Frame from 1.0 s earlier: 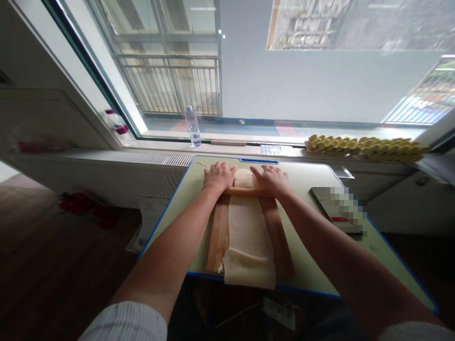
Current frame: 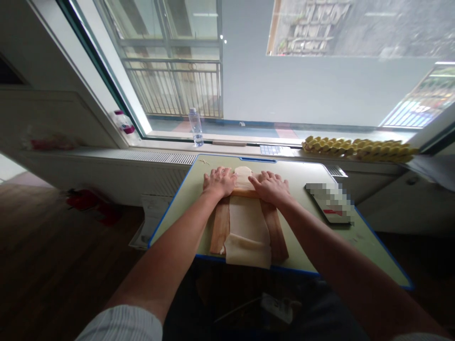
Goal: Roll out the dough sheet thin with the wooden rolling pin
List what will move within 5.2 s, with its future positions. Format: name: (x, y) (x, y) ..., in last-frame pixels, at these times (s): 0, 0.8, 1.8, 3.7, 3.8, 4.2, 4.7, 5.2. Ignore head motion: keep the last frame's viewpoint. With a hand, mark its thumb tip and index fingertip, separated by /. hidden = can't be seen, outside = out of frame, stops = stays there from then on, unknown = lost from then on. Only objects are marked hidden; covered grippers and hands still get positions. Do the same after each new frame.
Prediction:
wooden rolling pin: (245, 193) (244, 213) (251, 202) (251, 197) (253, 196) (254, 192) (253, 201) (252, 220)
left hand: (236, 173)/(231, 170) (231, 205)/(224, 191) (241, 182)/(236, 173) (244, 178)/(239, 169) (246, 175)/(240, 167) (248, 169)/(241, 161) (243, 185)/(237, 174) (240, 219)/(231, 204)
right hand: (250, 177)/(261, 173) (255, 216)/(263, 201) (259, 187)/(267, 183) unknown

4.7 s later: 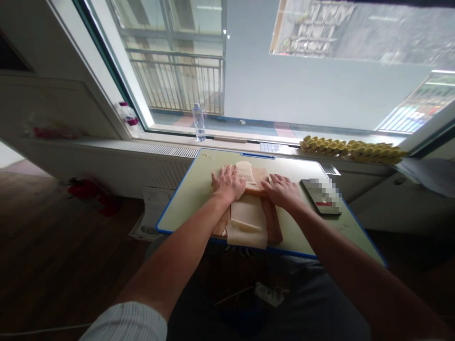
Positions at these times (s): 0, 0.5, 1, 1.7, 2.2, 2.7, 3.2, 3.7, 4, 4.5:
wooden rolling pin: (252, 192) (251, 208) (250, 207) (244, 187) (243, 190) (247, 185) (246, 184) (250, 182) stops
left hand: (243, 177)/(238, 167) (240, 206)/(233, 193) (239, 203)/(232, 192) (236, 172)/(232, 166) (241, 175)/(237, 169) (243, 182)/(242, 183) (242, 179)/(237, 169) (248, 204)/(253, 172) (245, 203)/(250, 171) (238, 204)/(233, 171)
right hand: (264, 183)/(267, 179) (266, 208)/(273, 196) (259, 205)/(273, 192) (250, 169)/(257, 165) (250, 177)/(255, 169) (253, 185)/(255, 185) (257, 182)/(259, 176) (260, 187)/(259, 183) stops

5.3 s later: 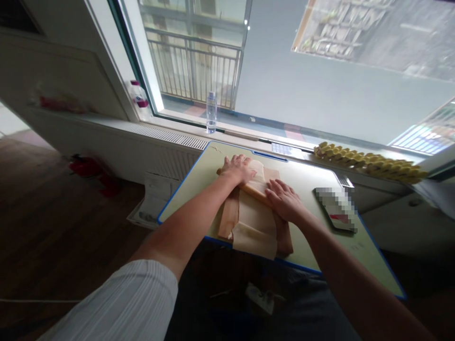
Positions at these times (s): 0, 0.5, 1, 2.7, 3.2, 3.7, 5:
wooden rolling pin: (253, 190) (250, 196) (246, 199) (245, 192) (246, 183) (245, 189) (246, 182)
left hand: (258, 169)/(251, 160) (252, 175)/(248, 164) (244, 179)/(245, 172) (243, 176)/(238, 164) (245, 164)/(240, 157) (244, 173)/(240, 164) (242, 165)/(238, 160)
right hand: (267, 190)/(269, 181) (261, 197)/(269, 187) (250, 208)/(265, 193) (257, 189)/(265, 179) (263, 177)/(261, 169) (262, 179)/(271, 170) (261, 168)/(265, 167)

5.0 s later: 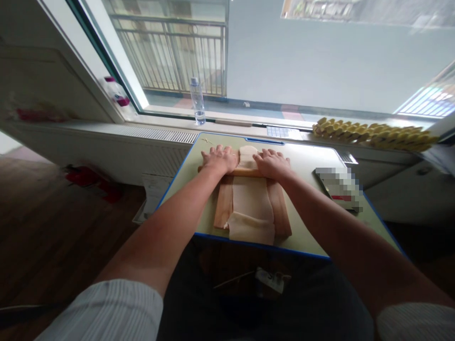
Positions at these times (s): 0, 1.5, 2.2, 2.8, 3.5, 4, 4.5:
wooden rolling pin: (241, 172) (243, 178) (243, 168) (242, 166) (243, 178) (244, 200) (244, 192)
left hand: (235, 155)/(231, 150) (237, 164)/(234, 156) (240, 147)/(235, 144) (240, 143)/(234, 143) (238, 166)/(232, 155) (236, 192)/(235, 192) (239, 175)/(237, 165)
right hand: (255, 155)/(260, 154) (257, 162)/(261, 156) (254, 144)/(262, 145) (254, 138)/(263, 141) (257, 166)/(270, 158) (264, 197)/(271, 185) (263, 176)/(268, 167)

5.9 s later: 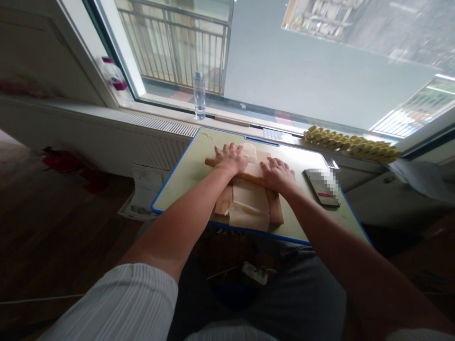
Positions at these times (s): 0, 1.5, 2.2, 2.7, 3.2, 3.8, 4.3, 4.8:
wooden rolling pin: (245, 175) (248, 170) (245, 174) (243, 194) (239, 183) (237, 169) (237, 171) (240, 186)
left hand: (247, 156)/(243, 149) (249, 143)/(246, 134) (247, 155)/(242, 145) (242, 190)/(232, 175) (239, 167)/(232, 158) (236, 142)/(230, 143) (238, 149)/(231, 148) (239, 177)/(232, 164)
right hand: (263, 164)/(266, 158) (271, 152)/(274, 149) (265, 163)/(269, 157) (263, 190)/(269, 178) (258, 169)/(260, 161) (258, 147)/(261, 147) (258, 152)/(263, 153) (259, 180)/(268, 170)

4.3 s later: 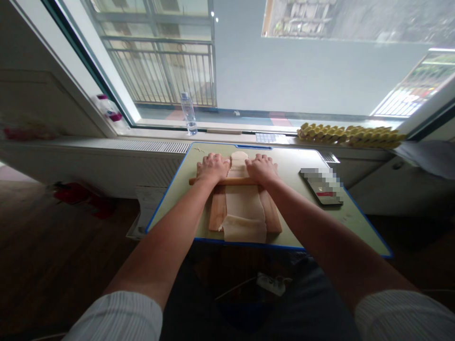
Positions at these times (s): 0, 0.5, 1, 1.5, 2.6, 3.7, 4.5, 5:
wooden rolling pin: (231, 181) (234, 197) (234, 193) (233, 178) (233, 182) (234, 192) (232, 175) (233, 179)
left hand: (228, 160)/(222, 159) (230, 188)/(223, 176) (231, 182)/(220, 170) (230, 153)/(222, 152) (231, 161)/(224, 155) (230, 180)/(225, 170) (231, 149)/(225, 150) (232, 159)/(226, 154)
right hand: (249, 159)/(255, 159) (251, 188)/(260, 176) (249, 184)/(260, 174) (248, 154)/(256, 155) (249, 160)/(256, 157) (245, 182)/(258, 172) (243, 149)/(253, 152) (244, 160)/(253, 156)

